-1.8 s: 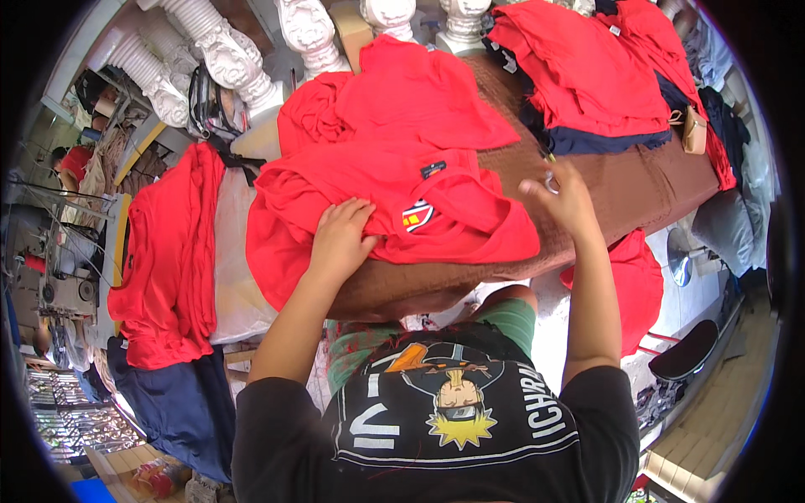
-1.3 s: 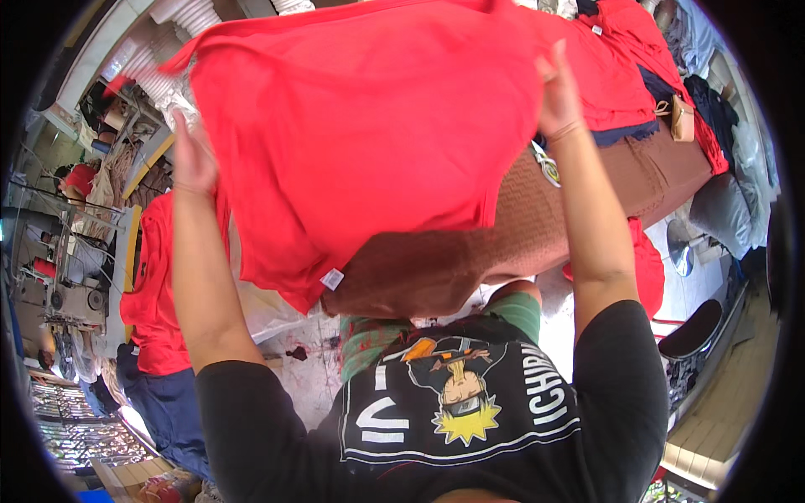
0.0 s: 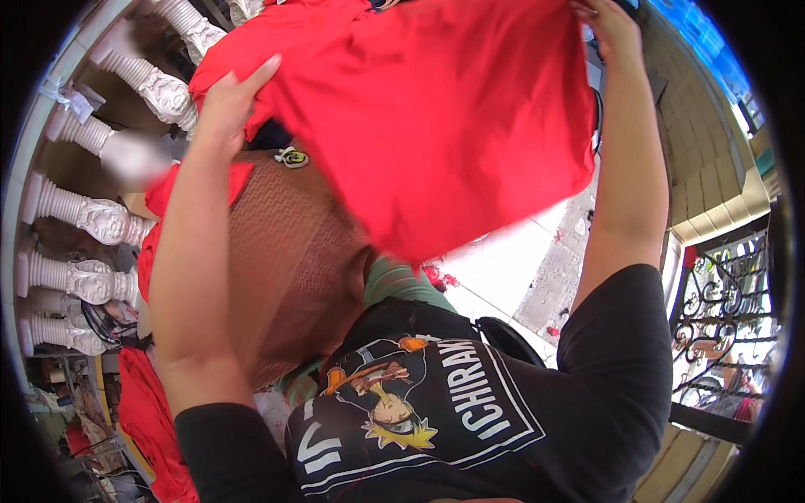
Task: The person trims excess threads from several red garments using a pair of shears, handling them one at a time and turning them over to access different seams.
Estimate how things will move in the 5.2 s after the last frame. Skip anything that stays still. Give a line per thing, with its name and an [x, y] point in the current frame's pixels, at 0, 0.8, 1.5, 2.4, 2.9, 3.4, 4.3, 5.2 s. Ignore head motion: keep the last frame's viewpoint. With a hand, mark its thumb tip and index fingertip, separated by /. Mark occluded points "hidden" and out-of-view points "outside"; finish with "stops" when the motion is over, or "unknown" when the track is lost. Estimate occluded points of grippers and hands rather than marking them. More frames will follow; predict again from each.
red shirt: [434, 119] [456, 159] stops
red shirt: [163, 201] [163, 201] [177, 224] [179, 237] [166, 158] [170, 194] [193, 282] [209, 281]
small thread shears with yellow-green handle: [292, 158] [292, 158] [303, 139] [191, 207] hidden hidden [275, 236] [282, 243]
left hand: [273, 62]/[272, 61] [370, 295]/[375, 276] [170, 252]/[165, 257] [248, 292]/[242, 271] unknown
right hand: outside [363, 71]/[361, 58] [311, 135]/[318, 133] [189, 212]/[197, 207] unknown

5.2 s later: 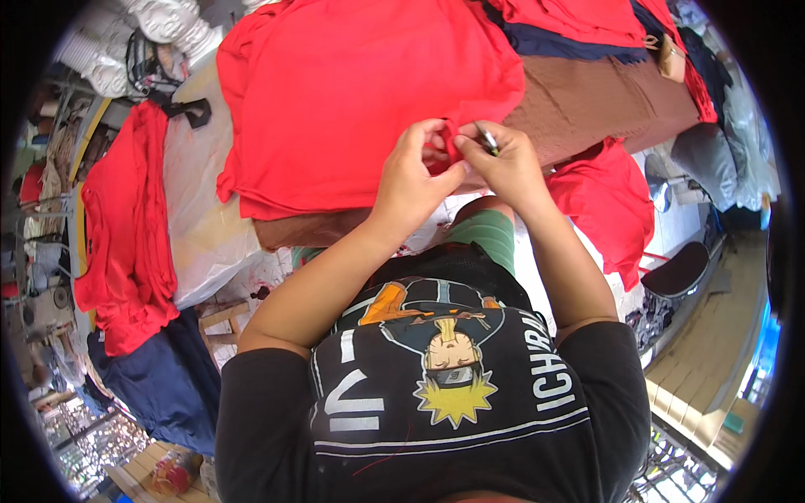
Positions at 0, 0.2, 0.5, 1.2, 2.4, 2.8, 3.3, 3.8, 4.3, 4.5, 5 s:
red shirt: [371, 101] [365, 101] [340, 102] [336, 117] [344, 113] [357, 71] [359, 70] [377, 61] [397, 53] [400, 53] [382, 53]
small thread shears with yellow-green handle: [487, 140] [485, 140] [492, 184] [437, 153] [428, 158] [397, 142] [400, 138] [394, 130] [390, 125] stops
left hand: [455, 163]/[438, 126] [436, 150]/[431, 122] [258, 111]/[254, 96] [389, 173]/[388, 151] [365, 177]/[364, 169] [365, 169]/[371, 146] [356, 163]/[353, 160] [359, 155]/[362, 150] [362, 146]/[362, 146] [365, 150]/[364, 146] [363, 180]/[372, 158]
right hand: [453, 142]/[453, 139] [456, 143]/[458, 138] [491, 191]/[492, 176] [422, 159]/[423, 146] [410, 169]/[420, 160] [386, 160]/[396, 143] [386, 154]/[400, 141] [378, 147]/[392, 132] [378, 140]/[392, 131] stops

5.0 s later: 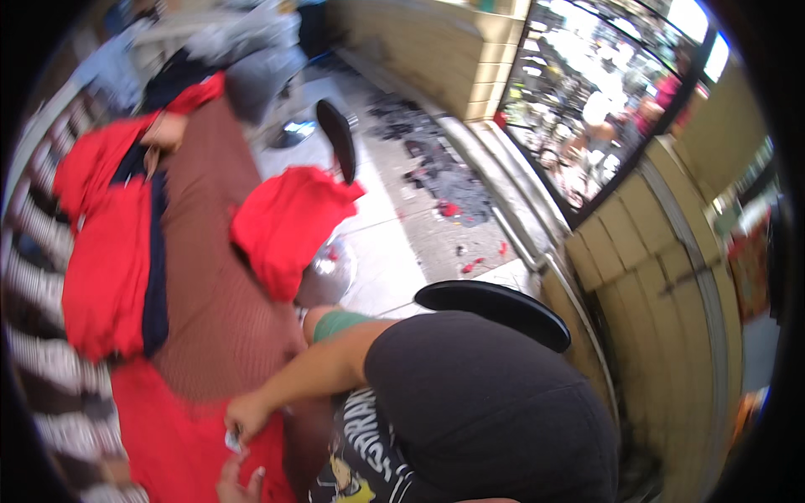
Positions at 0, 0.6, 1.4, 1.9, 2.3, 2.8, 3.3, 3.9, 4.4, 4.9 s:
red shirt: [182, 446] [206, 491] [206, 491] [231, 478] [233, 476] [233, 476] [233, 476] [234, 475] [233, 477] [229, 484]
small thread shears with yellow-green handle: [237, 439] [442, 415] [218, 421] [267, 435] [267, 436] [265, 438] [266, 437] [268, 435] [264, 444] [239, 422]
left hand: [266, 477]/[254, 466] outside outside/[254, 500] [273, 455]/[259, 450] [265, 454]/[259, 456] [266, 454]/[259, 453] [261, 455]/[256, 455] [257, 455]/[252, 454] [254, 458]/[251, 456] [266, 471]/[257, 472]
right hand: [248, 447]/[242, 434] [442, 412]/[440, 443] [237, 431]/[226, 425] [273, 441]/[283, 438] [273, 441]/[280, 440] [271, 442]/[280, 442] [272, 445]/[280, 440] [273, 445]/[278, 435] [267, 451]/[271, 438] [245, 426]/[238, 412]

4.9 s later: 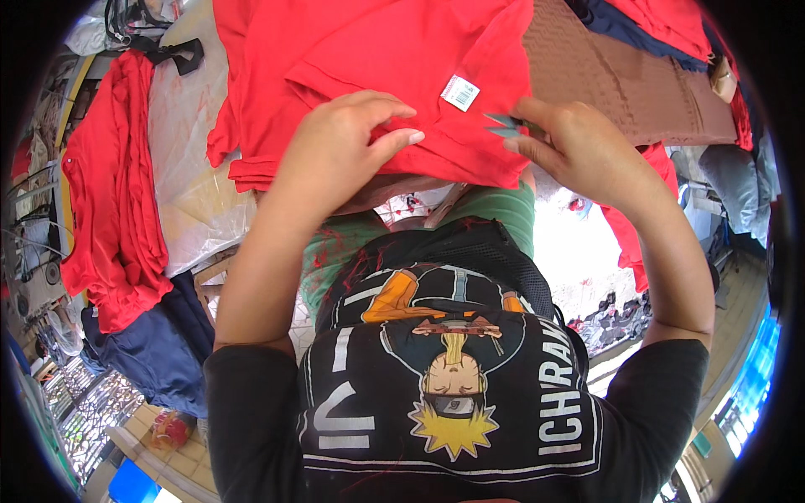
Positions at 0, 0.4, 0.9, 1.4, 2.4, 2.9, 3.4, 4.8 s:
red shirt: [377, 63] [384, 70] [384, 71] [382, 69] [375, 42] [376, 38] [367, 50] [363, 41]
small thread shears with yellow-green handle: [509, 126] [451, 130] [450, 134] [447, 135] [559, 112] [566, 88] [486, 97] [483, 84]
left hand: [408, 140]/[400, 118] [410, 132]/[407, 118] [399, 113]/[396, 112] [402, 113]/[397, 111] [367, 81]/[376, 72] [399, 95]/[399, 69] [439, 109]/[438, 92] [439, 89]/[433, 83]
right hand: [508, 140]/[523, 129] [444, 139]/[444, 145] [442, 143]/[449, 144] [442, 145]/[455, 142] [536, 122]/[532, 109] [531, 87]/[532, 85] [473, 102]/[468, 101] [461, 88]/[464, 83]

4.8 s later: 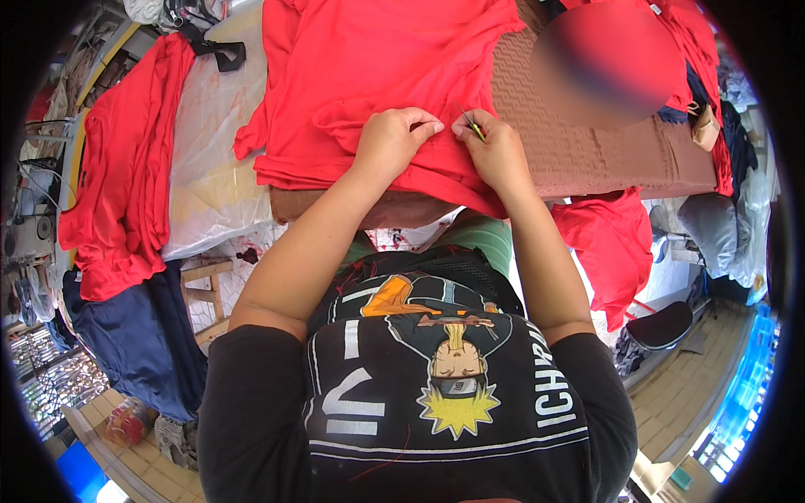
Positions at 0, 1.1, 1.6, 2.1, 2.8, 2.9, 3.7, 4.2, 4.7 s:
small thread shears with yellow-green handle: [474, 127] [458, 151] [450, 150] stops
right hand: [456, 129]/[459, 125] [451, 154]/[453, 146] [446, 154]/[447, 144] stops

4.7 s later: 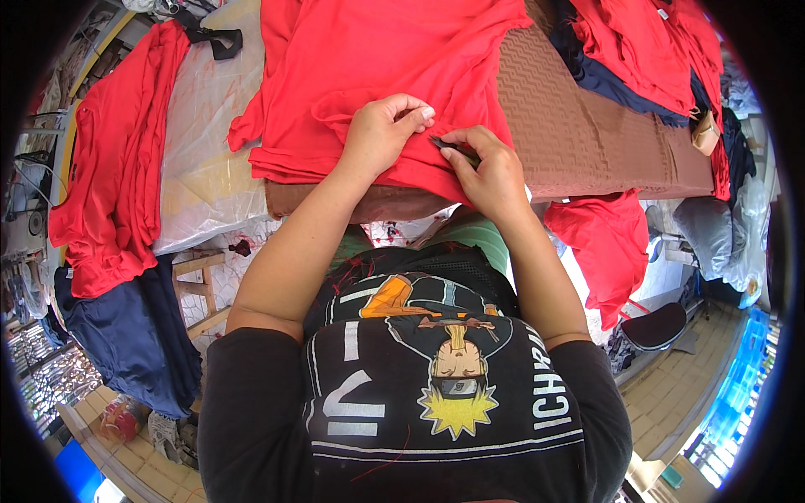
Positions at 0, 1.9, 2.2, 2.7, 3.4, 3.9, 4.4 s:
red shirt: [387, 73] [384, 47] [394, 40] [394, 40] outside outside outside
small thread shears with yellow-green handle: [452, 147] [428, 128] [427, 142] [425, 153] hidden hidden hidden
left hand: [427, 111]/[429, 111] [374, 127]/[376, 88] [387, 150]/[381, 129] [382, 165]/[377, 146] [169, 85]/[174, 61] unknown
right hand: [446, 151]/[449, 139] [420, 126]/[424, 110] [426, 145]/[430, 133] [418, 159]/[427, 143] unknown

